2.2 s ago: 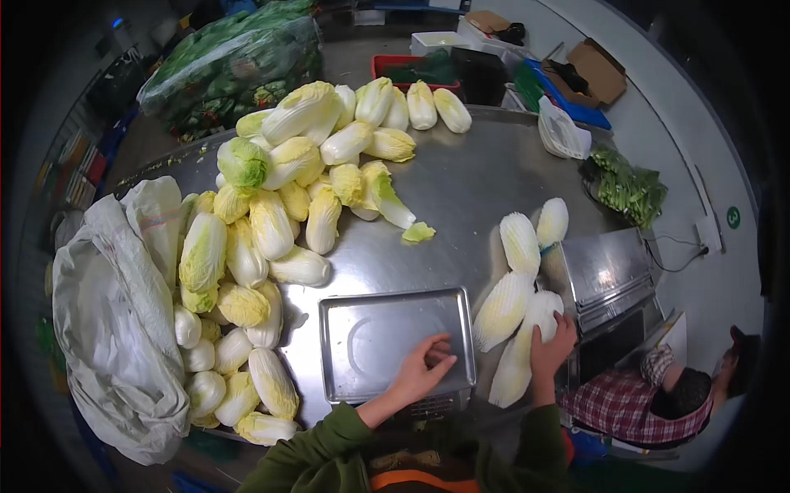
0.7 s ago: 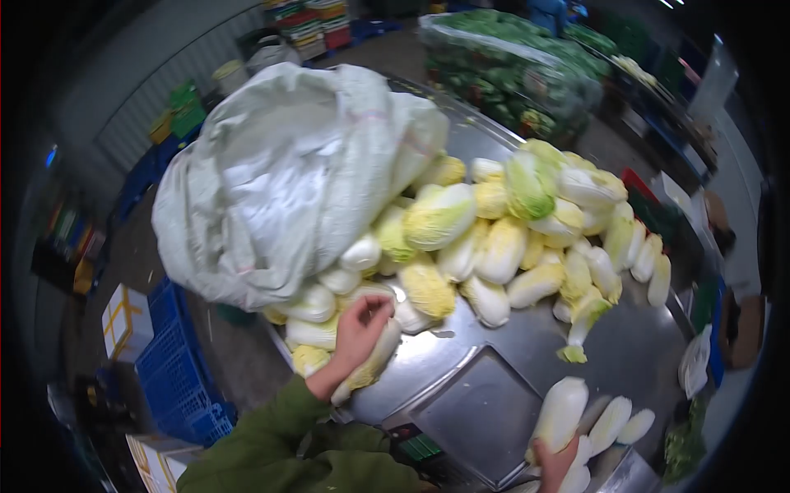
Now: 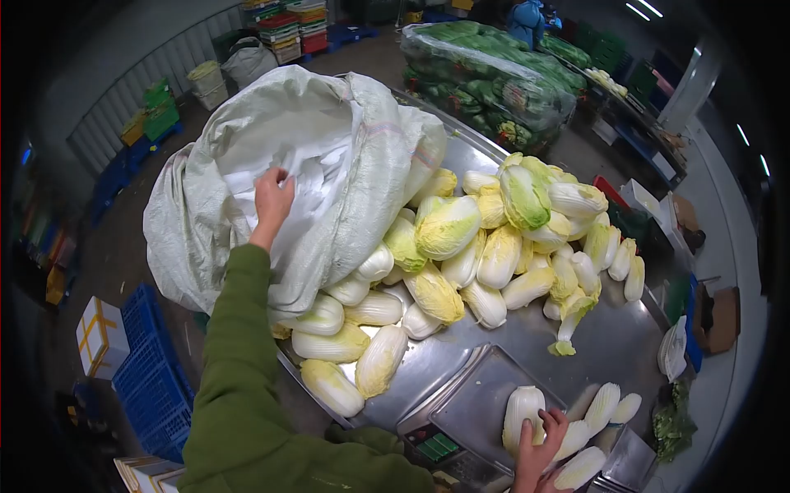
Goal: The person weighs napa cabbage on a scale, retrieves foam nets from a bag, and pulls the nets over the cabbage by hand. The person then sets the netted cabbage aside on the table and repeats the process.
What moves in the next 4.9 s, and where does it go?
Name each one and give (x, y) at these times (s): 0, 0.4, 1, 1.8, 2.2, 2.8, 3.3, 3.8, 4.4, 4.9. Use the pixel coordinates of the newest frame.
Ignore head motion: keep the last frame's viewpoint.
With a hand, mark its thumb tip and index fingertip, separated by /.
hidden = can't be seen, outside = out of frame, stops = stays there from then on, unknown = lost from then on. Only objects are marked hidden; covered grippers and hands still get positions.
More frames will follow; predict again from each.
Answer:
pale yellow napa cabbage: (523, 418) (555, 439) (555, 439) (555, 439) (555, 439) (550, 434) (513, 436) (541, 460) (576, 453) (576, 408)
white foam net: (281, 180) (440, 398) (533, 465) (551, 427) (539, 443) (540, 423) (505, 428) (531, 455) (572, 450) (574, 407)
left hand: (290, 184)/(287, 181) (460, 380)/(458, 366) (522, 421)/(520, 409) (528, 399)/(535, 411) (526, 444)/(525, 442) (547, 399)/(543, 402) (514, 397)/(501, 402) (530, 426)/(530, 436) (552, 474)/(546, 471) (536, 465)/(535, 459)
right hand: (530, 426)/(544, 414) (511, 390)/(534, 361) (529, 424)/(548, 410) (573, 434)/(556, 425) (565, 415)/(561, 405) (567, 408)/(556, 405) (534, 416)/(538, 421) (574, 459)/(549, 440) (575, 487)/(574, 483) (563, 434)/(551, 441)

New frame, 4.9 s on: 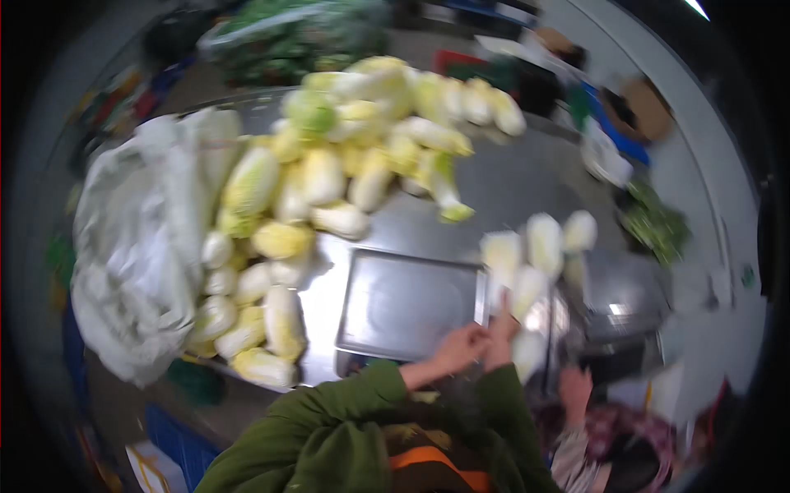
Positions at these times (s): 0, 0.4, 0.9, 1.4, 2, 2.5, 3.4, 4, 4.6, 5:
pale yellow napa cabbage: (501, 261) (499, 251) (513, 251) (491, 243) stops
green-tipped napa cabbage: (310, 112) (310, 112) (310, 112) (310, 112) (307, 119) (422, 297) (393, 384) stops
white foam net: (501, 261) (500, 251) (513, 251) (491, 243) stops
white foam net: hidden hidden hidden hidden hidden hidden (276, 387) (396, 309) (447, 347) (442, 276)
left hand: (487, 342)/(486, 336) (440, 307)/(440, 302) (378, 289)/(378, 284) (308, 212)/(308, 210) (275, 238)/(275, 233) (129, 257)/(126, 254) (287, 321)/(313, 301) (330, 298)/(343, 303) (428, 335)/(432, 331) (418, 262)/(417, 272)
right hand: (507, 294)/(502, 308) (498, 275)/(521, 272) (509, 245)/(522, 224) (444, 191)/(452, 168) (311, 139)/(326, 105) (406, 325)/(457, 297) (333, 329)/(338, 312) (460, 289)/(452, 281) (463, 330)/(462, 314) (464, 268)/(463, 271)

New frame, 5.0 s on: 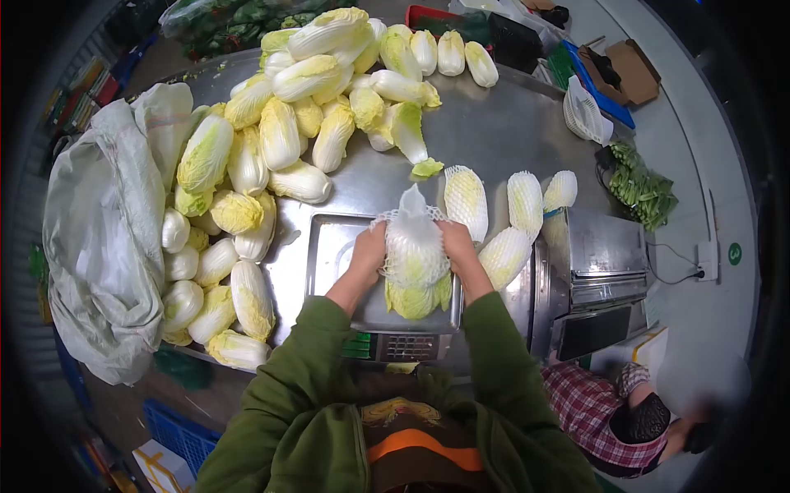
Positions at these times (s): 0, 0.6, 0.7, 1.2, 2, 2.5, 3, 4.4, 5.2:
green-tipped napa cabbage: (416, 269) (414, 318) (416, 324) (392, 319) (397, 290) (452, 287) (511, 309) stops
long yellow-green napa cabbage: (205, 153) (205, 153) (205, 153) (205, 153) (205, 153) (205, 153) (205, 153) (380, 321) (417, 315)
white foam net: (413, 239) (414, 322) (416, 329) (391, 318) (397, 280) (452, 285) (512, 309) stops
white foam net: hidden hidden hidden hidden hidden hidden hidden (94, 204) (338, 327)
left hand: (386, 225)/(386, 236) (389, 278)/(390, 294) (389, 288)/(384, 303) (375, 289)/(388, 290) (386, 319)/(383, 306) (440, 305)/(426, 278) (273, 173)/(240, 150) (89, 216)/(86, 214) (265, 299)/(286, 276)
right hand: (437, 230)/(436, 232) (432, 282)/(435, 296) (435, 282)/(438, 292) (431, 279)/(417, 286) (417, 316)/(430, 299) (458, 303)/(465, 284) (522, 316)/(550, 310) (378, 278)/(393, 252) (304, 295)/(306, 285)

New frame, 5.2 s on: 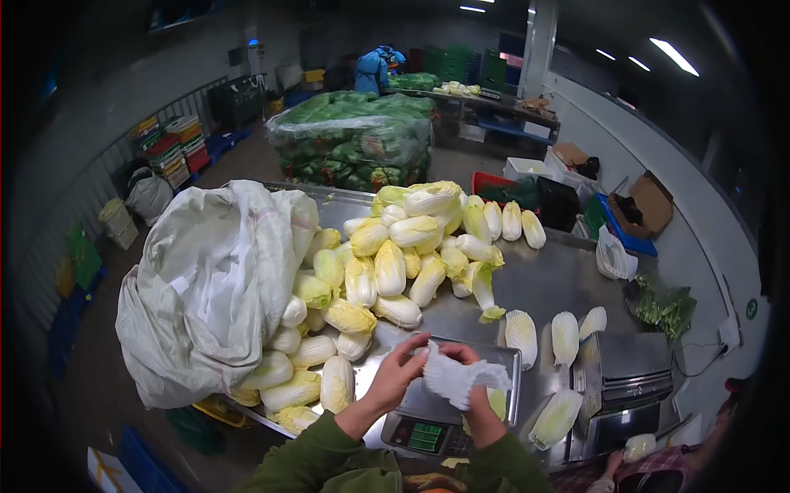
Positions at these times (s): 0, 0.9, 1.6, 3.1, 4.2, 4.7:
long yellow-green napa cabbage: (494, 402) (494, 402) (494, 402) (477, 376) (508, 381) (545, 374)
white foam net: (459, 376) (488, 412) (501, 437) (483, 371) (513, 378) (547, 369)
left hand: (422, 350)/(431, 344) (452, 390)/(454, 392) (473, 407)/(472, 393) (463, 390)/(470, 389) (501, 405)/(487, 385) (513, 381)/(511, 372)
right hand: (439, 357)/(440, 352) (499, 409)/(495, 408) (501, 433)/(496, 426) (497, 388)/(491, 388) (504, 393)/(515, 382) (537, 383)/(560, 367)

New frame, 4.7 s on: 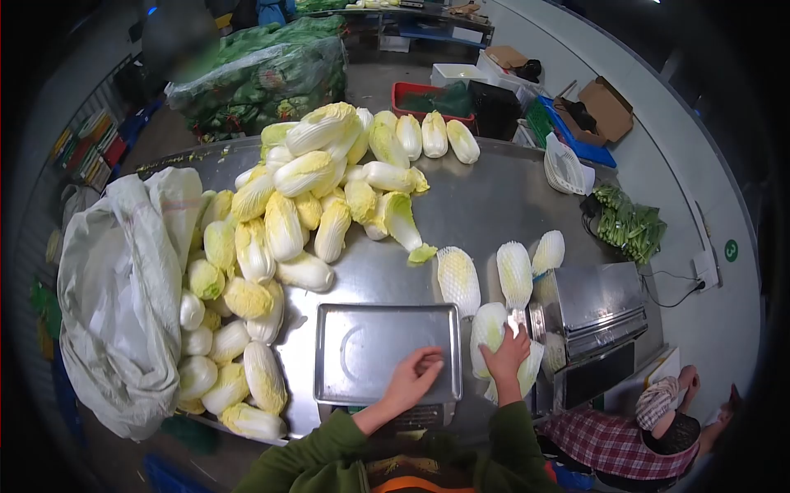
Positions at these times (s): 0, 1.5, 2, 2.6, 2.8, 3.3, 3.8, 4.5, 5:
yellow napa cabbage: (388, 139) (397, 348) (392, 371) (392, 371) (392, 371) (392, 371) (392, 371) (389, 365) (401, 360)
white foam net: hidden hidden (235, 358) (414, 427) (432, 396) (422, 449) (403, 319) (389, 360) (401, 355)
left hand: (441, 365)/(439, 350) (152, 352)/(139, 350) (226, 375)/(221, 362) (343, 402)/(344, 386) (346, 397)/(347, 391) (384, 443)/(401, 443) (383, 324)/(377, 336) (362, 335)/(359, 347) (370, 383)/(382, 384)
right hand: (483, 344)/(509, 322) (409, 368)/(383, 352) (271, 410)/(249, 371) (357, 386)/(366, 380) (409, 375)/(405, 361) (451, 421)/(432, 407) (419, 319)/(429, 327) (407, 332)/(417, 338) (436, 382)/(426, 383)

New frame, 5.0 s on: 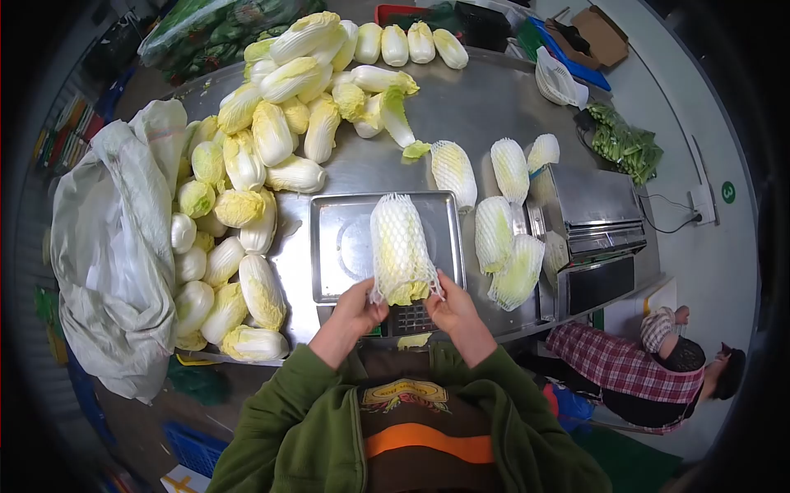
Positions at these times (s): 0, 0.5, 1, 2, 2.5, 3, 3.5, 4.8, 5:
yellow napa cabbage: (400, 250) (390, 267) (440, 269) (513, 321) stops
light green napa cabbage: (195, 198) (195, 198) (195, 198) (193, 198) (197, 204) (408, 253) (413, 267) (432, 243) (432, 243)
white foam net: (400, 246) (390, 265) (441, 270) (513, 321) stops
white foam net: hidden hidden hidden hidden hidden hidden (90, 191) (451, 292) (494, 260)
left hand: (370, 277)/(382, 278) (385, 309)/(374, 284) (436, 315)/(424, 273) (193, 201)/(198, 217) (197, 217)/(205, 214) (172, 253)/(162, 241) (106, 209)/(102, 206) (377, 234)/(395, 236) (441, 256)/(452, 251)
right hand: (438, 274)/(428, 275) (399, 316)/(408, 291) (444, 281)/(442, 264) (458, 221)/(468, 204) (356, 252)/(352, 240) (401, 255)/(422, 231) (387, 248)/(418, 205) (449, 286)/(437, 270) (524, 214)/(503, 207)

